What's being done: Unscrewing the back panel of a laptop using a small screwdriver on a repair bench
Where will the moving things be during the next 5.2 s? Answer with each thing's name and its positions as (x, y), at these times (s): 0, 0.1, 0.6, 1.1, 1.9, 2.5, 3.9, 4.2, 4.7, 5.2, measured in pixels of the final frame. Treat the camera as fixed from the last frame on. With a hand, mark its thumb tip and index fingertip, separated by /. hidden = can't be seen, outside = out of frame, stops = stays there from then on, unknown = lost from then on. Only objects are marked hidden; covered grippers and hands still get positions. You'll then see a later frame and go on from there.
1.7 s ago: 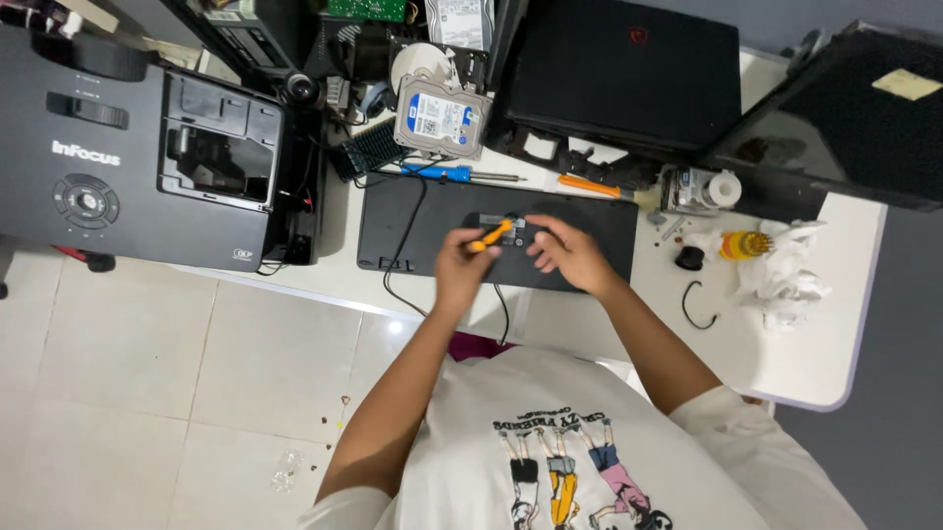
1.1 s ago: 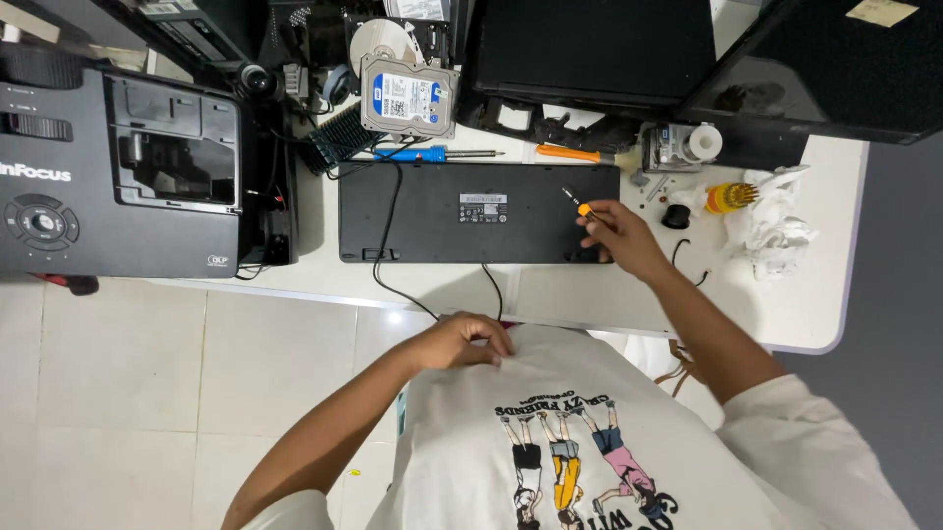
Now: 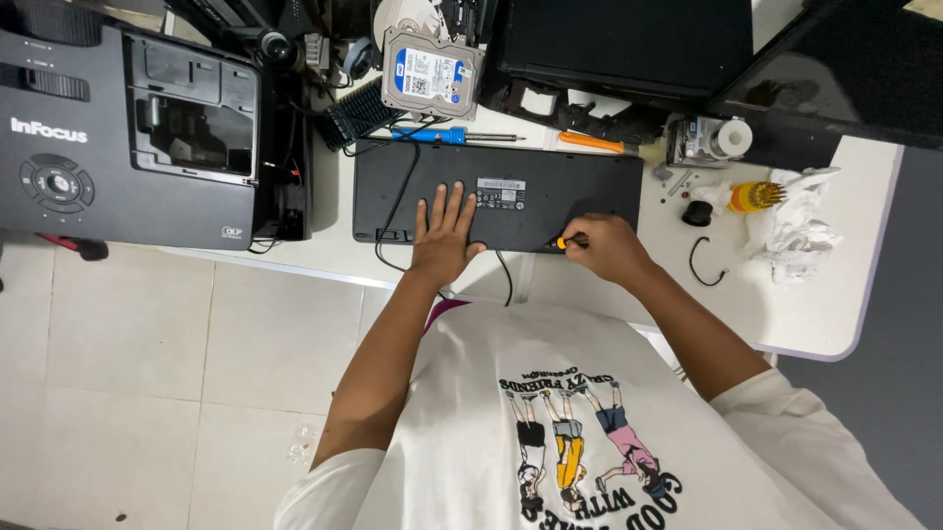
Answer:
small orange and black screwdriver: (569, 241) (569, 242) hidden hidden hidden hidden hidden (570, 248) (553, 257) (556, 250)
left hand: (483, 246)/(472, 198) (483, 247)/(472, 199) (484, 245)/(473, 197) (484, 255)/(472, 198) (483, 256)/(472, 197) (485, 255)/(472, 198) (563, 255)/(571, 242) (565, 255)/(561, 245) (548, 259)/(550, 253) (551, 254)/(555, 241)
right hand: (569, 245)/(565, 238) (570, 244)/(567, 238) (549, 260)/(548, 259) (551, 256)/(546, 261) (554, 242)/(562, 245) (554, 243)/(555, 249) (544, 252)/(535, 222) (555, 258)/(564, 244) (553, 267)/(547, 253) (560, 253)/(554, 249)

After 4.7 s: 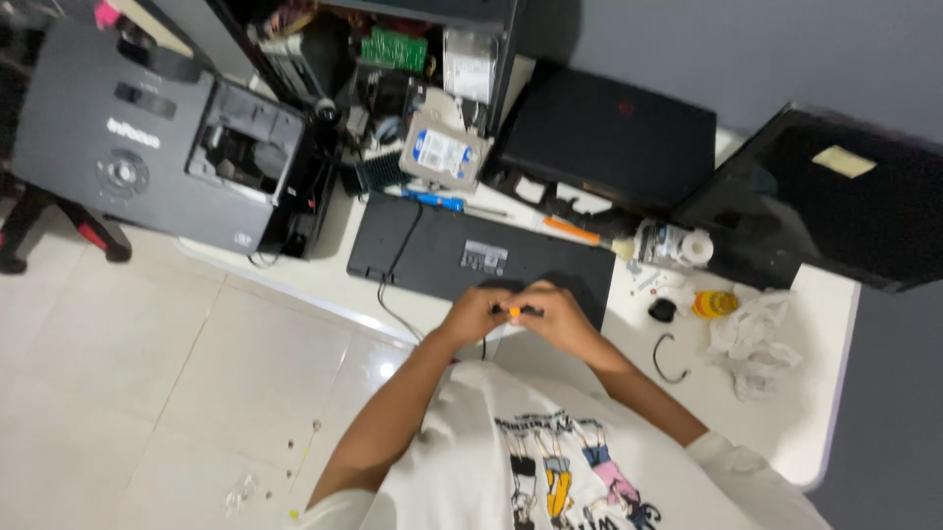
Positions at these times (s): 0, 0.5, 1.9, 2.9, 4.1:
right hand: (511, 319)/(506, 305) (519, 308)/(513, 302) (521, 313)/(514, 302) (522, 317)/(516, 301) (537, 309)/(520, 303)

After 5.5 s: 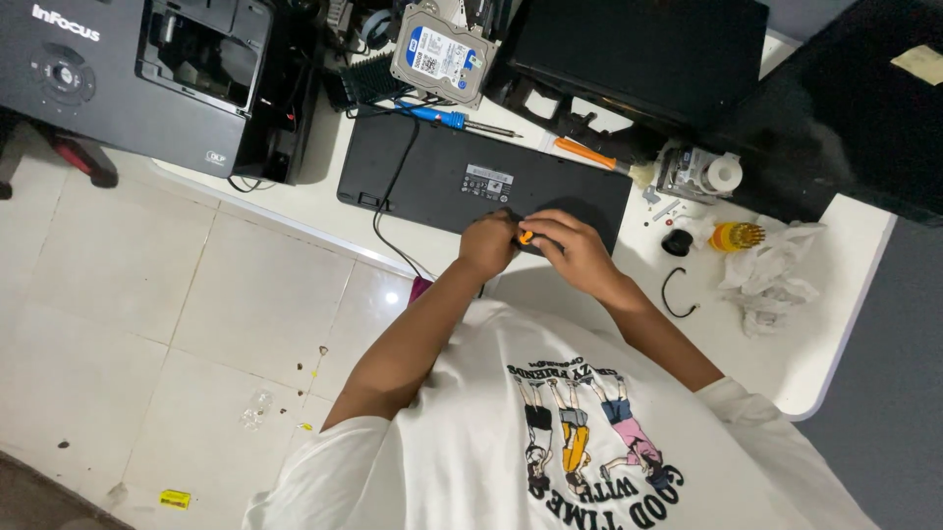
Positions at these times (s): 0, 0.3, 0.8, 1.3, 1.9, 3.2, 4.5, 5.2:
small orange and black screwdriver: (526, 236) (529, 238) (557, 223) (564, 218) (593, 210) (503, 214) (498, 212) (478, 217)
left hand: (514, 242)/(517, 240) (522, 242)/(513, 234) (516, 239)/(512, 235) (498, 199)/(497, 198) (465, 215)/(472, 209) (467, 230)/(456, 212) stops
right hand: (535, 238)/(519, 226) (539, 237)/(522, 228) (570, 222)/(555, 211) (576, 217)/(568, 203) (616, 212)/(620, 196) (506, 218)/(513, 204) (502, 215)/(506, 202) (476, 229)/(478, 212)

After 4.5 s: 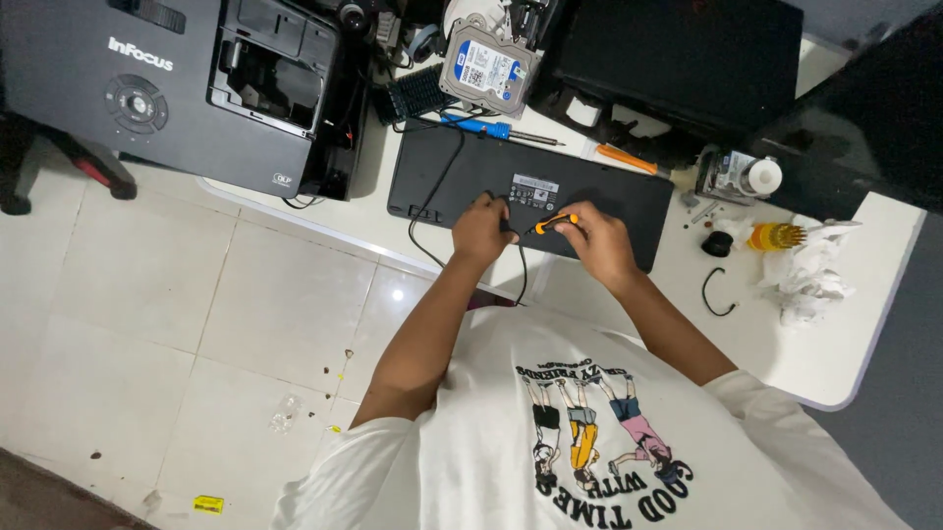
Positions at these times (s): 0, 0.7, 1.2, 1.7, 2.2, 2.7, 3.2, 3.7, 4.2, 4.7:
small orange and black screwdriver: (554, 222) (532, 227) (533, 236) (509, 233) (529, 230) (526, 234) (534, 229) (529, 230) (530, 231) (522, 230)
left hand: (516, 239)/(504, 222) (513, 239)/(504, 222) (516, 242)/(507, 223) (530, 234)/(535, 222) (530, 236)/(539, 220) (532, 241)/(537, 234) (534, 241)/(544, 227) (537, 242)/(536, 229) (532, 241)/(536, 228) (529, 244)/(536, 228)
right hand: (558, 226)/(562, 212) (531, 239)/(531, 222) (537, 242)/(523, 229) (518, 240)/(513, 227) (524, 241)/(532, 226) (531, 243)/(526, 238) (529, 239)/(527, 225) (524, 242)/(523, 232) (542, 232)/(531, 231) (528, 233)/(522, 233)

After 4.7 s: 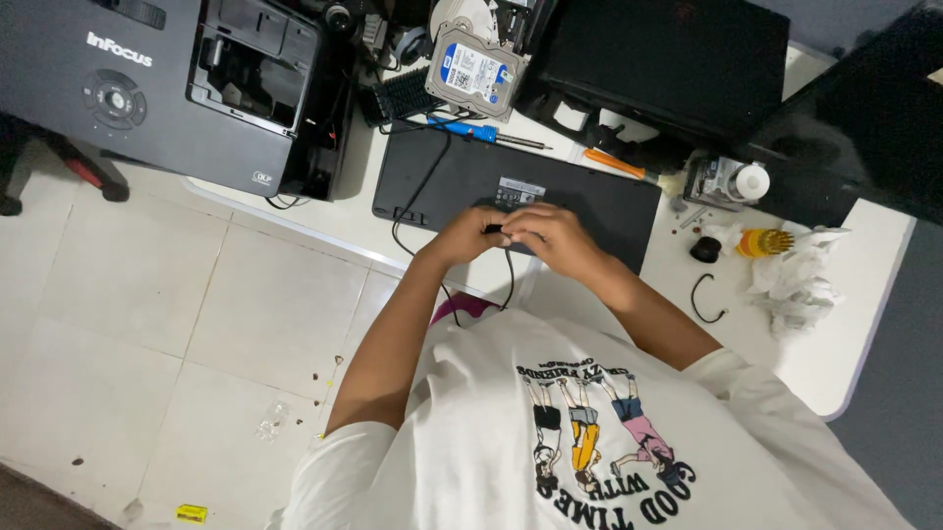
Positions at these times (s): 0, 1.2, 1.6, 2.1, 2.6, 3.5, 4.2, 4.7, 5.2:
small orange and black screwdriver: (504, 231) (514, 231) (506, 227) (522, 225) (527, 226) (586, 196) (543, 190) (513, 183) (506, 171)
left hand: (512, 246)/(519, 230) (522, 246)/(525, 227) (521, 242)/(523, 225) (521, 242)/(520, 228) (526, 240)/(526, 229) (527, 213)/(529, 210) (475, 227)/(472, 199) (486, 234)/(480, 194) (482, 234)/(477, 193)
right hand: (509, 234)/(502, 233) (517, 234)/(509, 230) (515, 236)/(513, 228) (516, 235)/(516, 221) (527, 231)/(519, 221) (600, 196)/(594, 179) (553, 194)/(556, 181) (522, 188)/(524, 175) (511, 173)/(513, 164)

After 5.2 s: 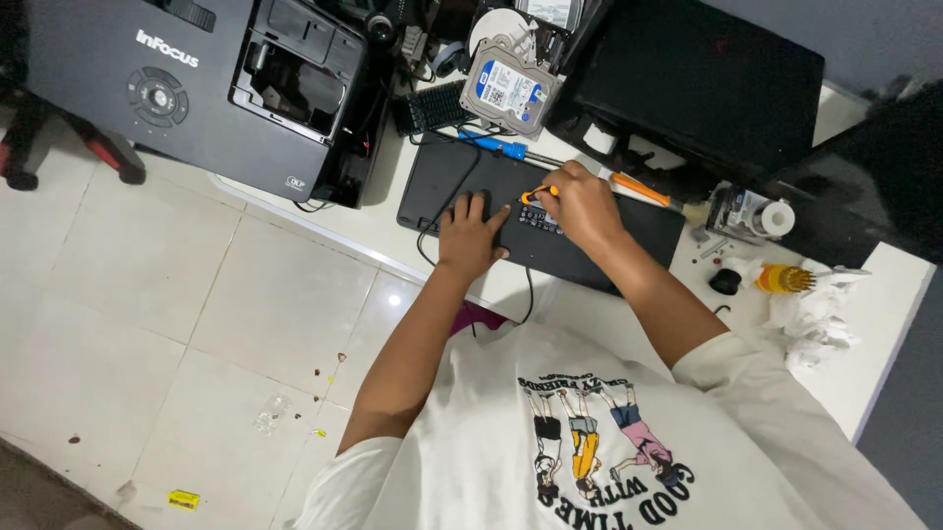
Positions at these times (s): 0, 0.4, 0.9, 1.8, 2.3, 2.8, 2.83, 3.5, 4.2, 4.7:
small orange and black screwdriver: (538, 193) (527, 185) (521, 192) (510, 193) (514, 191) (520, 194) (525, 192) (532, 187) (531, 189) (563, 158)
left hand: (507, 252)/(504, 210) (500, 242)/(497, 203) (496, 218)/(505, 192) (523, 200)/(527, 187) (522, 205)/(528, 188) (529, 208)/(536, 189) (527, 208)/(534, 192) (529, 206)/(524, 197) (510, 202)/(512, 198) (515, 207)/(512, 194)
right hand: (543, 195)/(546, 186) (520, 192)/(521, 181) (524, 197)/(518, 191) (519, 178)/(507, 185) (519, 191)/(514, 188) (528, 192)/(520, 191) (527, 194)/(518, 193) (523, 196)/(522, 179) (532, 194)/(529, 181) (573, 157)/(573, 145)

